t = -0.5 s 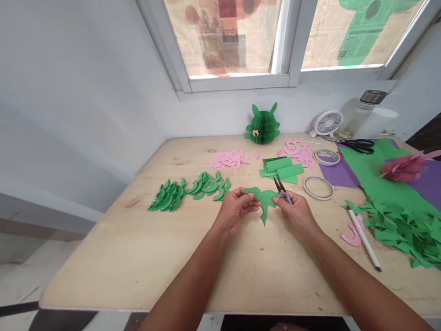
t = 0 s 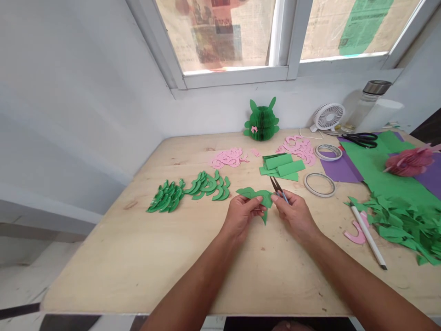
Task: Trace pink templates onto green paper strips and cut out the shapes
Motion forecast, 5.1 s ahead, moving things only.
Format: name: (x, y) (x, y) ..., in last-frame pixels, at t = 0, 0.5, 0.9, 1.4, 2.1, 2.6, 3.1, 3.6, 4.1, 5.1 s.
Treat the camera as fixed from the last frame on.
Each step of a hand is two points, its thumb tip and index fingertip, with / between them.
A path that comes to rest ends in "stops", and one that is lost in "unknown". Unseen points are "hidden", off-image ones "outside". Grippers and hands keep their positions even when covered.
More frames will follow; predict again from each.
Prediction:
small thread snips: (280, 191) (275, 191) (281, 190) (276, 197) (281, 193) (277, 198) (267, 205) stops
curved green paper cutout: (257, 195) (250, 190) (250, 191) (248, 189) (256, 192) (249, 191) (242, 189) stops
left hand: (267, 197)/(263, 201) (258, 191)/(252, 195) (260, 193)/(255, 191) (257, 190)/(252, 195) (262, 194)/(258, 200) (259, 193)/(258, 198) (252, 190)/(252, 195) stops
right hand: (272, 195)/(276, 204) (273, 192)/(269, 201) (274, 192)/(272, 201) (277, 188)/(269, 204) (268, 198)/(271, 199) (276, 192)/(270, 202) (266, 198)/(261, 209) stops

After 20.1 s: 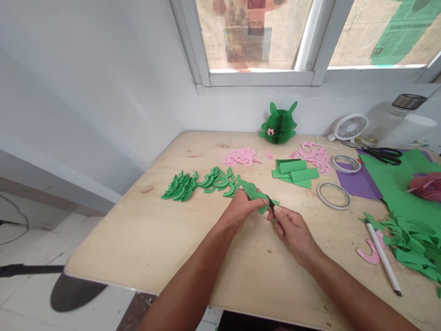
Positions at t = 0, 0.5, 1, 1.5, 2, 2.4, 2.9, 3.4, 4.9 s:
small thread snips: (273, 208) (277, 208) (289, 204) (304, 196) (297, 197) (296, 199) (286, 206) (280, 209) (279, 208)
curved green paper cutout: (254, 193) (255, 193) (263, 197) (278, 201) (274, 206) (274, 205) (261, 198) (264, 193) (265, 193)
left hand: (269, 202)/(267, 207) (271, 201)/(266, 205) (280, 199)/(275, 199) (282, 209)/(278, 209) (280, 203)/(274, 205) (281, 204)/(274, 205) (268, 194)/(261, 197) (269, 195)/(263, 197) (270, 198)/(267, 201)
right hand: (275, 204)/(268, 220) (278, 203)/(272, 218) (274, 208)/(277, 211) (289, 197)/(292, 201) (284, 200)/(287, 204) (283, 201)/(286, 205) (286, 196)/(276, 210) (279, 201)/(273, 217) (277, 200)/(273, 215)

